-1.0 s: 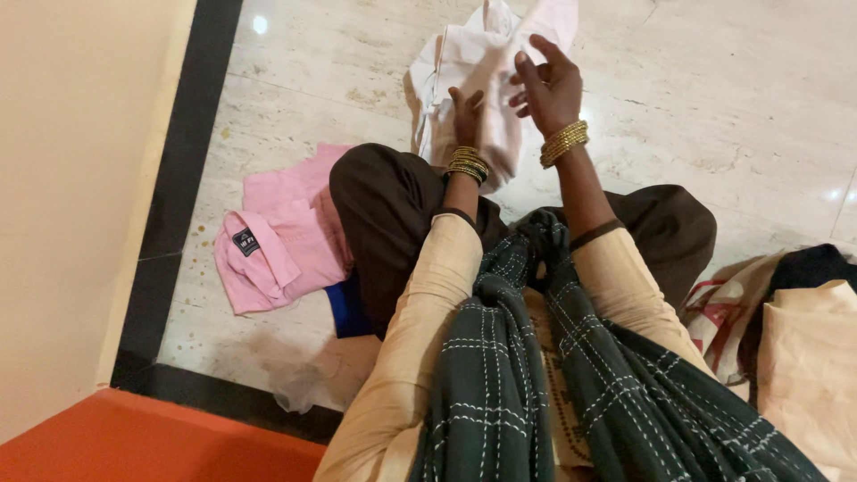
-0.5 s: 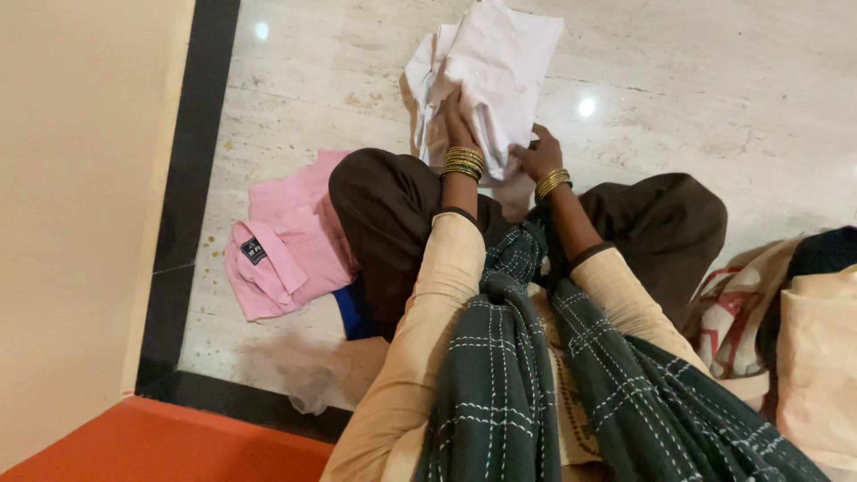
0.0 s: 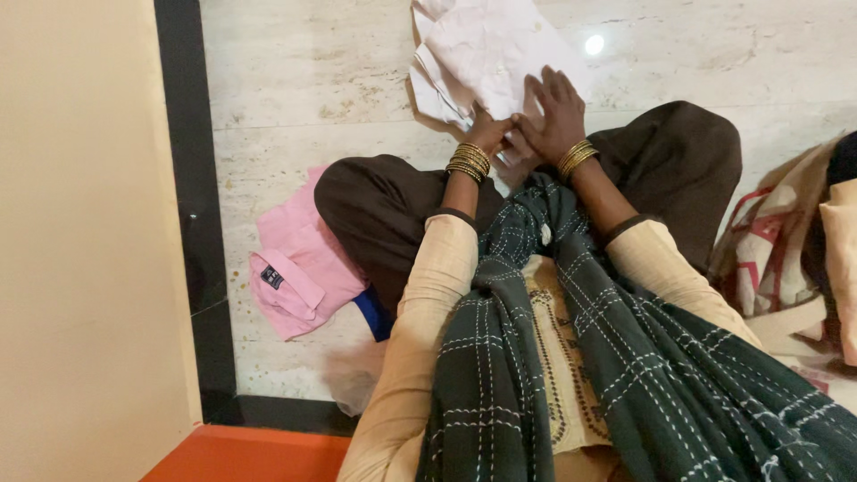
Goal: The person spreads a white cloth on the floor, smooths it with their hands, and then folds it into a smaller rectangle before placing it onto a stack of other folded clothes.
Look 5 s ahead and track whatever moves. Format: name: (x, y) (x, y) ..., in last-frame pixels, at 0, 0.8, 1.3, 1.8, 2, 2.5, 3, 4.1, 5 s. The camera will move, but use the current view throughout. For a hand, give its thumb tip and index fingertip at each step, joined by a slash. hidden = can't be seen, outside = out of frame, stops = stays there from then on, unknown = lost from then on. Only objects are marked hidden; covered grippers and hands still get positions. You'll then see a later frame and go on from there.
white button-up shirt: (489, 64) (513, 75) (527, 85) (509, 83) (508, 79) (500, 82) (503, 85) (502, 101) (511, 78)
left hand: (521, 113)/(495, 106) (473, 81)/(434, 69) (469, 78)/(439, 51) (505, 73)/(481, 41) (507, 69)/(462, 37) (495, 52)/(476, 17) (480, 60)/(450, 34) (488, 65)/(467, 34) (473, 55)/(436, 35)
right hand: (520, 117)/(535, 78) (569, 113)/(567, 90) (601, 49)/(614, 22) (510, 58)/(533, 19) (511, 65)/(533, 24) (505, 55)/(521, 14) (508, 64)/(534, 19) (502, 63)/(522, 24) (551, 39)/(576, 2)

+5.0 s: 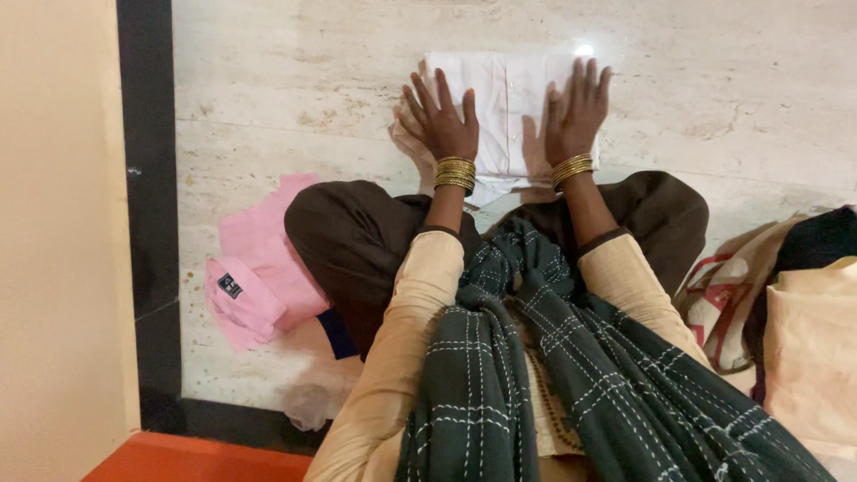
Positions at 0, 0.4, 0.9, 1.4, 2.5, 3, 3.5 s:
white button-up shirt: (509, 120) (509, 128) (533, 40) (523, 110) (518, 113) (521, 115) outside
left hand: (474, 94)/(440, 70) (470, 100)/(435, 95) (472, 78)/(460, 39) (504, 102)/(486, 67) (494, 111)/(464, 80) (487, 136)/(448, 120) outside
right hand: (551, 90)/(578, 58) (556, 103)/(596, 87) (607, 88)/(613, 66) (541, 102)/(561, 68) (502, 128)/(516, 86) (558, 124)/(593, 92) outside

